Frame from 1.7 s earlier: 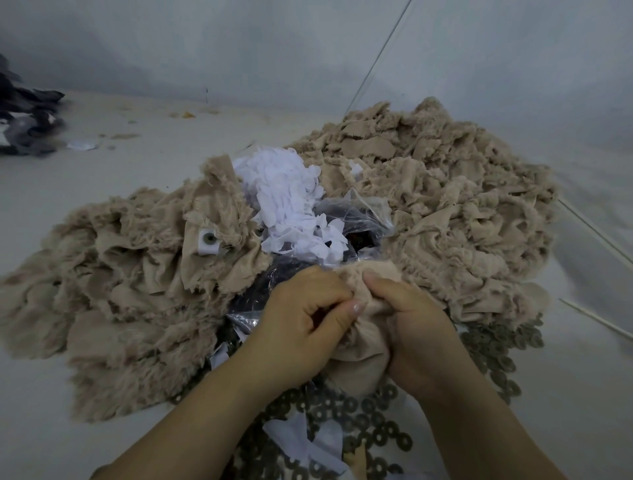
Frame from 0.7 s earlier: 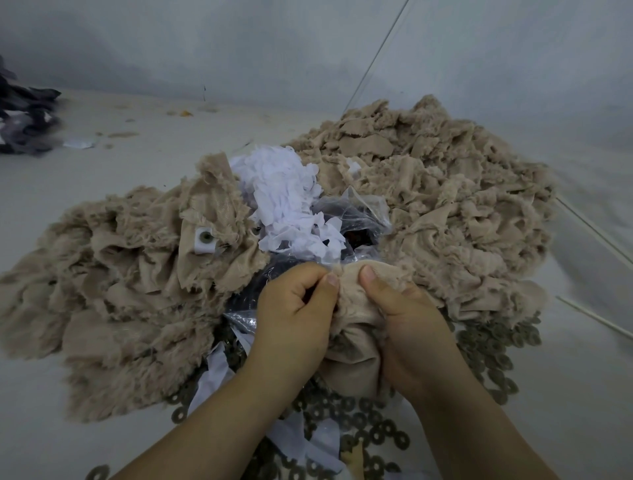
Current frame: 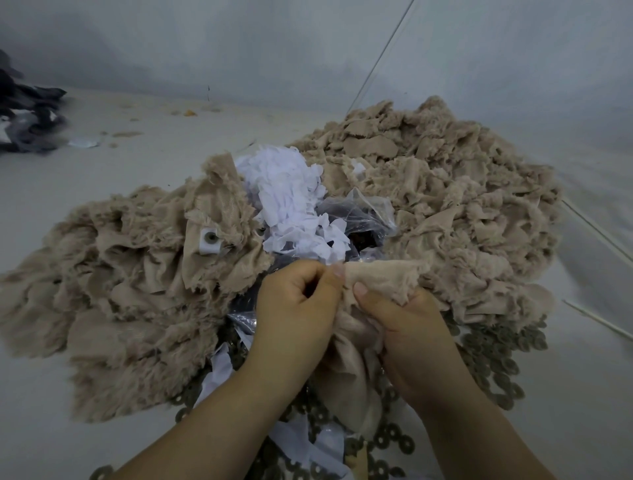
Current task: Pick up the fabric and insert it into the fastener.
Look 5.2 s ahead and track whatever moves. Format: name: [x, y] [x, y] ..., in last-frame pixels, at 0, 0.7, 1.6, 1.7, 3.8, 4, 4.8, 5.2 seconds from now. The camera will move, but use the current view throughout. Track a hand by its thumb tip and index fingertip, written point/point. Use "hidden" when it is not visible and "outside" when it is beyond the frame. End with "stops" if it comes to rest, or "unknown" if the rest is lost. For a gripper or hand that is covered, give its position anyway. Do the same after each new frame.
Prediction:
beige plush fabric piece: [360, 335] [358, 328] [364, 331] [362, 331] [343, 316] [342, 318] [362, 323] [361, 330]
left hand: [340, 260]/[332, 299] [351, 274]/[343, 296] [340, 274]/[333, 314] [338, 270]/[329, 309] [309, 261]/[314, 299] [310, 262]/[313, 300] [345, 278]/[342, 301] [357, 285]/[343, 301]
right hand: [356, 281]/[341, 274] [363, 271]/[338, 282] [368, 270]/[344, 283] [368, 270]/[343, 279] [360, 252]/[364, 243] [382, 230]/[379, 229] [354, 297]/[346, 281] [354, 296]/[351, 292]

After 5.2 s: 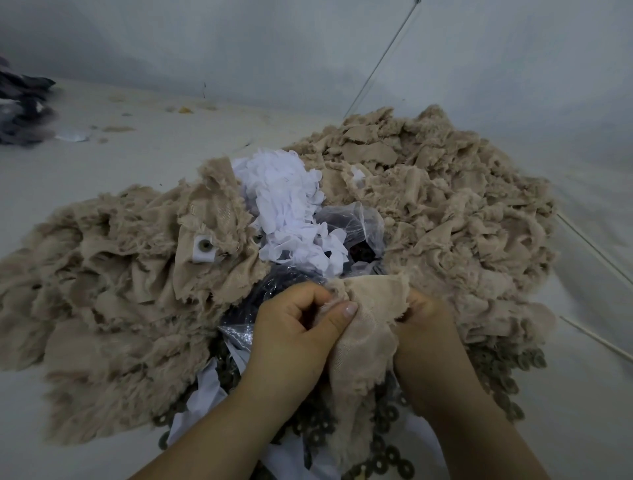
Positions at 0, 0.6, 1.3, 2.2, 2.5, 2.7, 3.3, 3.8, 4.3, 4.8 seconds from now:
beige plush fabric piece: [362, 348] [366, 353] [371, 353] [379, 365] [381, 369] [376, 368] [366, 375] [363, 372] [362, 384] [369, 378]
small black stud fastener: hidden hidden hidden hidden [374, 331] [369, 326] [357, 315] [364, 325] [371, 335] [378, 345]
dark olive washer: hidden hidden hidden hidden hidden hidden [359, 317] [355, 311] [356, 322] [378, 349]
left hand: [359, 301]/[344, 317] [356, 306]/[353, 315] [348, 309]/[368, 300] unknown
right hand: [355, 312]/[352, 307] [365, 303]/[349, 295] [359, 307]/[355, 294] [469, 368]/[470, 368] [469, 366]/[458, 355] [451, 321]/[449, 322] [369, 311]/[358, 298] [376, 314]/[360, 298] [359, 324]/[357, 311] [398, 285]/[388, 319]

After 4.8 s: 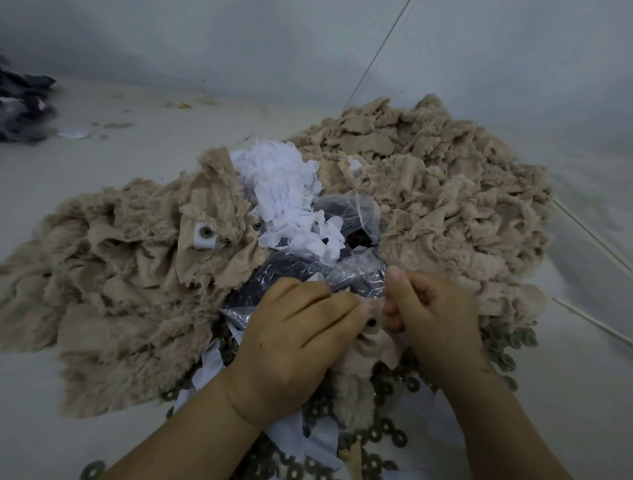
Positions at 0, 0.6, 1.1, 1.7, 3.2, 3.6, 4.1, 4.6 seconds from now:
beige plush fabric piece: [362, 351] [364, 356] [354, 342] [345, 335] [326, 322] [327, 313] [330, 314] [337, 312]
small black stud fastener: [371, 322] [374, 324] [346, 337] hidden hidden hidden hidden hidden
dark olive washer: [371, 325] [374, 326] [346, 337] hidden hidden hidden hidden hidden
left hand: [351, 311]/[360, 293] [355, 317]/[359, 294] [367, 289]/[330, 310] [320, 314]/[318, 310] [309, 277]/[310, 265] [312, 264]/[313, 253] [331, 268]/[329, 259] [332, 273]/[328, 264]
right hand: [389, 264]/[382, 299] [357, 317]/[360, 352] [359, 286]/[344, 266] [376, 262]/[377, 267] [341, 310]/[325, 298] [358, 288]/[353, 300] [345, 294]/[333, 298] [345, 286]/[323, 281]

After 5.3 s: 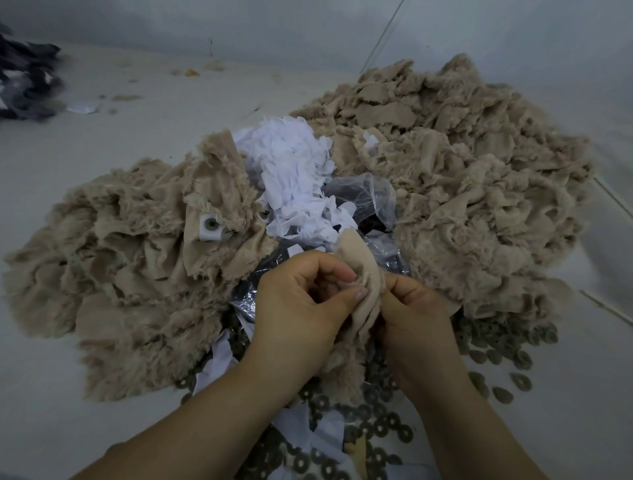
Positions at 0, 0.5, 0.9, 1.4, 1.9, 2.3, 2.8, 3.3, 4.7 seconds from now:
beige plush fabric piece: [358, 315] [360, 315] [354, 325] [355, 327] [354, 328] [362, 328] [352, 326] [351, 296] [360, 305]
small black stud fastener: hidden hidden [346, 326] hidden hidden hidden hidden [350, 287] hidden
dark olive washer: hidden hidden [347, 326] hidden hidden hidden hidden [351, 287] hidden
left hand: [362, 287]/[358, 279] [358, 286]/[358, 280] [363, 293]/[353, 282] [354, 283]/[353, 283] [353, 283]/[351, 281] [361, 292]/[368, 286] [354, 286]/[358, 287] [344, 354]/[331, 353] [344, 273]/[343, 265]
right hand: [361, 282]/[354, 294] [376, 272]/[364, 304] [367, 277]/[358, 299] [369, 275]/[359, 290] [366, 283]/[357, 299] [373, 277]/[362, 298] [361, 290]/[355, 273] [377, 276]/[379, 251] [359, 293]/[351, 275]

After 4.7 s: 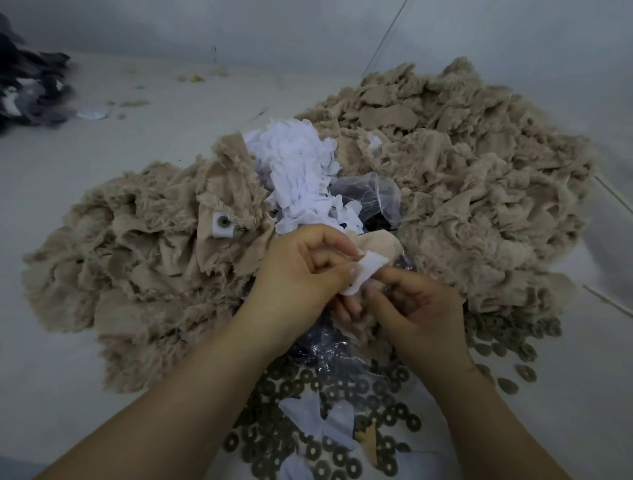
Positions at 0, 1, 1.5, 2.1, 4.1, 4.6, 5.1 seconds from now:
white fabric strip: [364, 271] [364, 300] [352, 267] hidden [385, 312] [390, 312] [386, 320]
left hand: [352, 267]/[352, 259] [360, 267]/[359, 271] [342, 239]/[350, 246] [339, 209]/[342, 215] [363, 280]/[358, 289] [368, 279]/[366, 284] [371, 283]/[368, 288]
right hand: [367, 286]/[360, 268] [366, 277]/[363, 256] [366, 285]/[365, 263] [358, 297]/[354, 280] [357, 294]/[350, 283] [368, 294]/[357, 273] [359, 292]/[355, 275]

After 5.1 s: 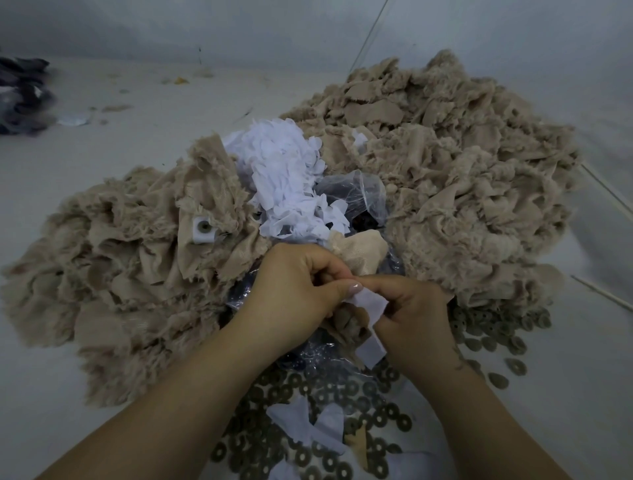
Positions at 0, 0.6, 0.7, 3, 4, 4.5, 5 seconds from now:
white fabric strip: [372, 321] [367, 343] [368, 341] [373, 324] [366, 321] [354, 318] [357, 326]
left hand: [356, 284]/[353, 289] [352, 280]/[341, 284] [347, 280]/[344, 282] [330, 292]/[348, 283] [336, 278]/[350, 272] [334, 272]/[335, 252] [330, 274]/[337, 269]
right hand: [345, 293]/[340, 276] [355, 285]/[339, 277] [357, 281]/[343, 276] [412, 347]/[417, 348] [352, 258]/[347, 246] [345, 276]/[347, 253] [350, 275]/[349, 264]

